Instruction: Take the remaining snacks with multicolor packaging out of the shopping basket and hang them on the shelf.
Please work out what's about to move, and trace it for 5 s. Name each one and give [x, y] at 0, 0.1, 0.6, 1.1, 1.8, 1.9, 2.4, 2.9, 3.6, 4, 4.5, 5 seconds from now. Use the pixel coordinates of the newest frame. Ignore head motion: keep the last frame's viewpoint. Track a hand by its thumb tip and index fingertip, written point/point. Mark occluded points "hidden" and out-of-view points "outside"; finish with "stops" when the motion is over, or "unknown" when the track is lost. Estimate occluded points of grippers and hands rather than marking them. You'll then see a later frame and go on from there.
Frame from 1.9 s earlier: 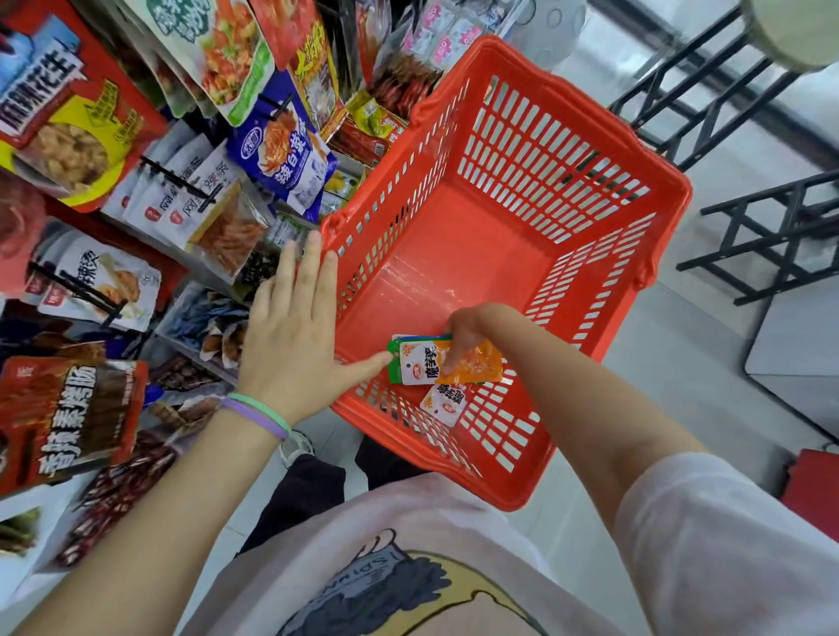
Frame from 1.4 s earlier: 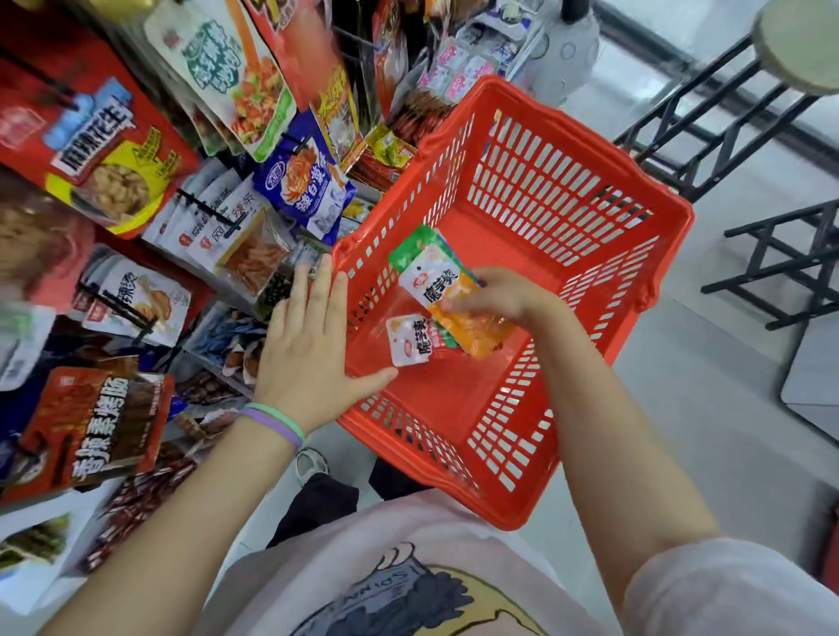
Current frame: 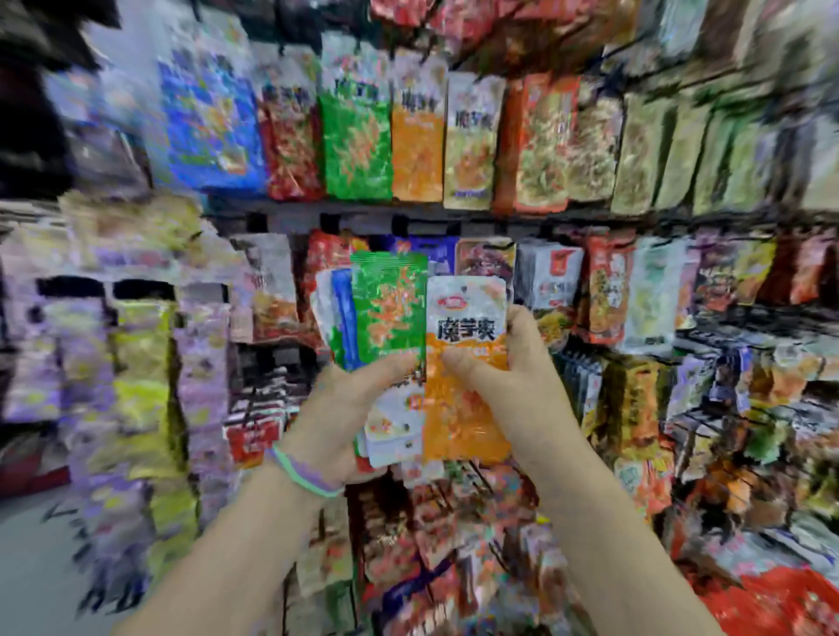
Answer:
orange and white snack packet: [467, 367] [459, 329] [470, 105] [462, 92] [429, 105] [422, 107] [426, 125] stops
green and white snack packet: [391, 351] [369, 298] [382, 102] [424, 109] [345, 104] [344, 103] [409, 91] [408, 155] [375, 82] [358, 101] stops
blue and white snack packet: [345, 321] [314, 276] [283, 95] [327, 102] [268, 99] [267, 101] [300, 134] [295, 113] [267, 131] [273, 148] [300, 172] [332, 161]
blue and white snack packet: hidden hidden [265, 96] [313, 100] [250, 97] [249, 98] hidden hidden hidden hidden hidden [264, 108]
left hand: [430, 368]/[434, 362] [405, 324]/[400, 320] [364, 141]/[415, 156] [388, 141]/[422, 151] [345, 140]/[369, 160] [348, 143]/[368, 165] [366, 155]/[350, 131] [355, 135]/[339, 111] [283, 75]/[312, 104] [283, 94]/[317, 114] [317, 131]/[337, 154] [348, 123]/[346, 139]
right hand: [449, 355]/[467, 327] [444, 292]/[453, 278] [450, 30]/[449, 78] [426, 23]/[432, 46] [437, 41]/[437, 66] [438, 61]/[438, 69] [403, 81]/[410, 85] [354, 156]/[374, 143] outside/[364, 23] [353, 20]/outside [366, 73]/[373, 86] [329, 156]/[344, 141]

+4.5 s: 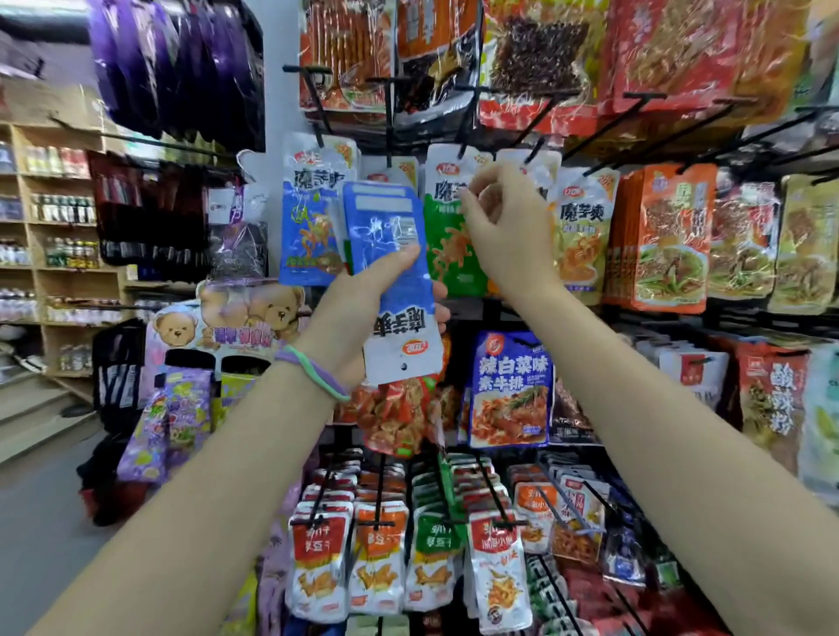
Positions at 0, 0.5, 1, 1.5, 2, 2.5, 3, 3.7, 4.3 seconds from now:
green and white snack packet: hidden [452, 495] [452, 495] [441, 465] [474, 436] [493, 246] [477, 215] [461, 225] [456, 207]
blue and white snack packet: [393, 286] [426, 276] [393, 407] [388, 482] [398, 410] [373, 272] [380, 251] [384, 251] [407, 245]
blue and white snack packet: hidden [365, 231] [332, 377] [351, 443] [354, 373] [315, 222] [325, 193] [328, 197] [345, 238]
left hand: [413, 248]/[431, 267] [444, 243]/[442, 252] [392, 407]/[387, 372] [407, 469]/[414, 463] [431, 404]/[420, 368] [389, 243]/[407, 249] [396, 215]/[418, 232] [400, 217]/[419, 232] [408, 212]/[402, 214]
right hand: [466, 190]/[472, 200] [423, 274]/[439, 255] [468, 372]/[481, 397] [425, 503]/[448, 462] [438, 428]/[473, 390] [480, 162]/[484, 187] [461, 133]/[479, 142] [471, 140]/[461, 157] [444, 198]/[450, 193]

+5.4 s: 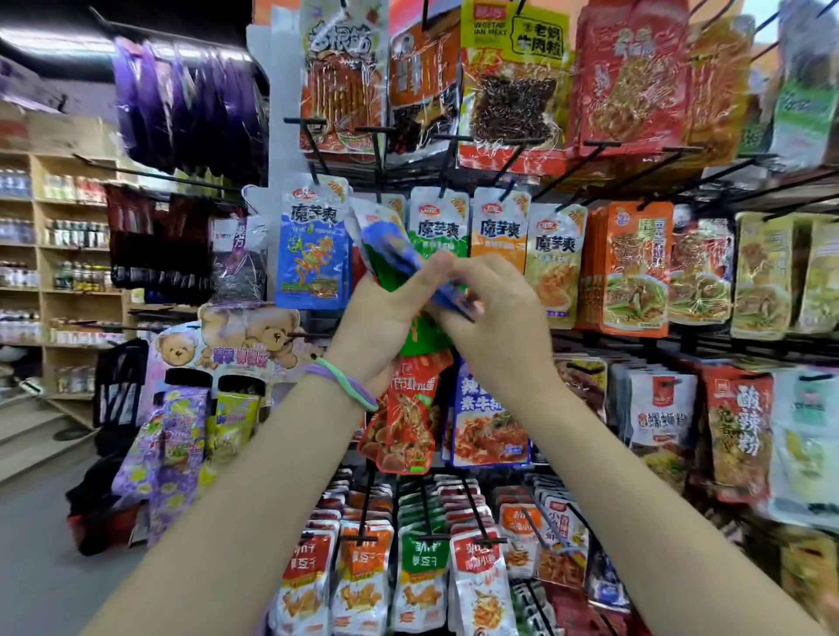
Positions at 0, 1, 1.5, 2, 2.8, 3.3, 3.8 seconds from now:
blue and white snack packet: [426, 275] [434, 271] [363, 253] [316, 233] [318, 240] [314, 286] [314, 286]
blue and white snack packet: [387, 252] [382, 279] [231, 244] [220, 236] [245, 238] [303, 235] [327, 238]
green and white snack packet: [417, 328] [365, 256] [177, 248] [165, 242] [194, 245] [224, 255] [218, 254]
red and white snack packet: hidden [354, 368] [192, 308] [178, 300] [209, 299] [212, 297] [211, 289]
left hand: [450, 255]/[448, 270] [412, 295]/[419, 287] [237, 239]/[259, 253] [213, 233]/[243, 245] [238, 236]/[257, 252] [248, 240]/[267, 248] [230, 228]/[264, 258]
right hand: [425, 296]/[433, 274] [442, 239]/[447, 225] [350, 184]/[351, 202] [309, 170]/[315, 167] [322, 176]/[330, 153] [305, 165]/[319, 175] [310, 164]/[316, 171]

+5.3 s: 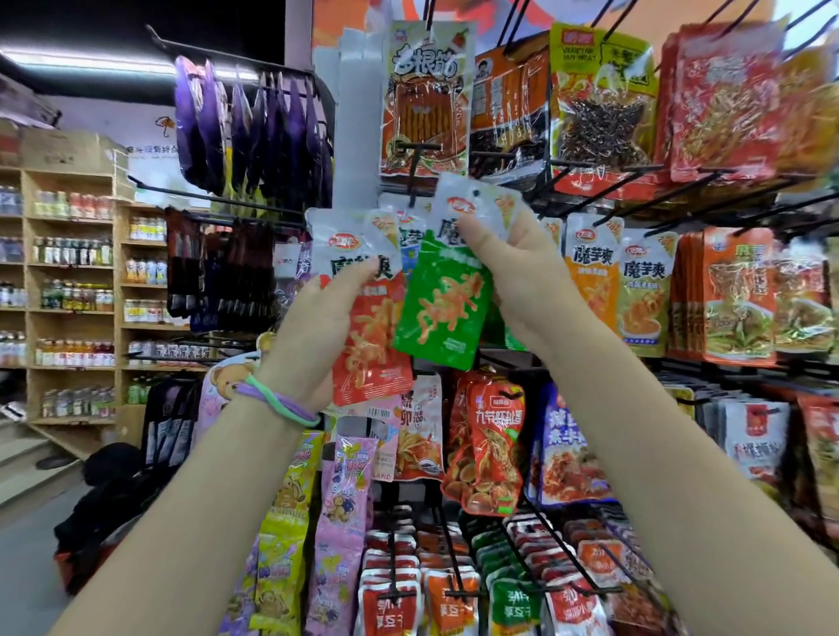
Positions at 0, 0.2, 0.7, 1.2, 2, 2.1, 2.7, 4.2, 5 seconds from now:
blue and white snack packet: [409, 243] [409, 243] [409, 243] [409, 243] [409, 243] [409, 243] [409, 243] [409, 243] [411, 267]
green and white snack packet: [456, 273] [557, 283] [537, 275] [539, 268] [531, 282] [540, 274] stops
red and white snack packet: [363, 306] [416, 289] [469, 290] [484, 289] [461, 298] [479, 298] [495, 267] [469, 271] [469, 271]
left hand: [384, 262]/[379, 277] [430, 257]/[422, 263] [486, 252]/[462, 268] [500, 255]/[487, 262] [493, 265]/[460, 285] [514, 268]/[478, 283] [447, 277]/[423, 223] [411, 253]/[362, 229] [411, 243]/[402, 257]
right hand: [456, 216]/[460, 202] [555, 190]/[567, 195] [542, 202]/[552, 209] [538, 195]/[554, 204] [567, 249]/[568, 238] [568, 229]/[556, 251] [488, 193]/[486, 215] [450, 260]/[446, 254] [398, 236]/[402, 263]

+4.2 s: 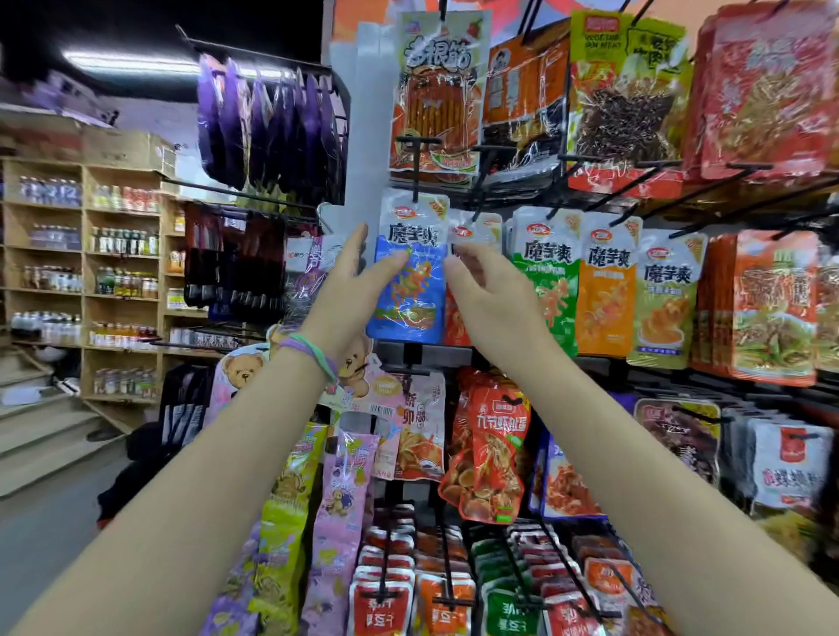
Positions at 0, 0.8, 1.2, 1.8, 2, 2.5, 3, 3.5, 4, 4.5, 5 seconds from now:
red and white snack packet: [472, 262] [472, 262] [472, 262] [472, 262] [472, 262] [466, 282] [469, 281] [465, 283] [466, 283] [471, 280] [478, 278]
left hand: [407, 250]/[367, 225] [414, 240]/[410, 254] [411, 255]/[417, 257] [401, 252]/[402, 256] [403, 266]/[367, 233] [437, 275]/[425, 214] stops
right hand: [448, 258]/[446, 252] [396, 233]/[405, 260] [401, 246]/[393, 257] [414, 276]/[402, 307] [446, 284]/[440, 296] [463, 250]/[496, 251] [451, 266]/[457, 273] [444, 255]/[457, 260] [438, 262]/[446, 263] [444, 269]/[446, 257] [450, 274]/[463, 257]

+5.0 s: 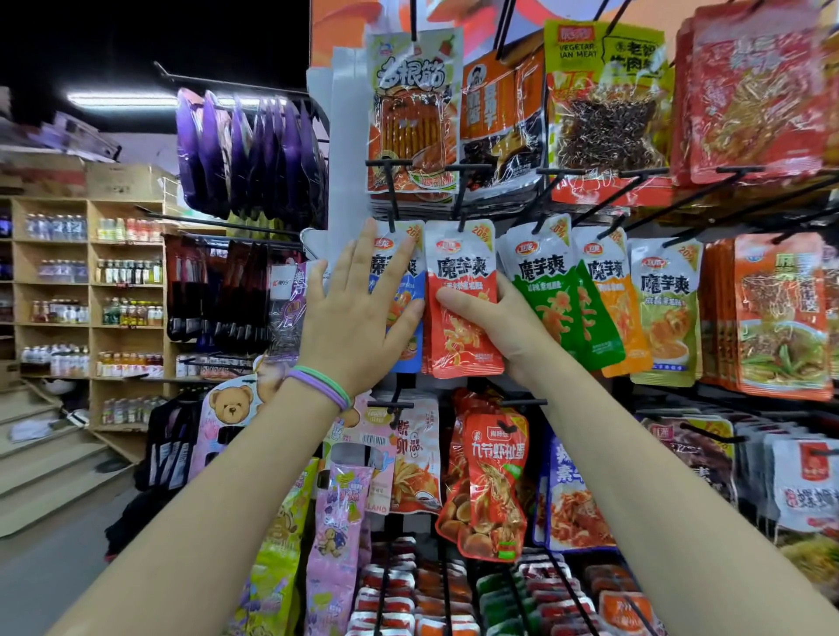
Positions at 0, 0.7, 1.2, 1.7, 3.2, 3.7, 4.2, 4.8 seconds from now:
left hand: [416, 294]/[403, 239] [417, 298]/[352, 249] [477, 314]/[466, 246] [481, 322]/[471, 256] [593, 318]/[590, 288] [572, 318]/[568, 273] [743, 318]/[711, 285] [753, 301]/[689, 295]
right hand: [433, 297]/[448, 277] [449, 301]/[457, 307] [531, 282]/[558, 258] [516, 295]/[545, 281] [620, 305]/[622, 328] [655, 282]/[666, 280] [812, 281]/[829, 249] [786, 279]/[735, 297]

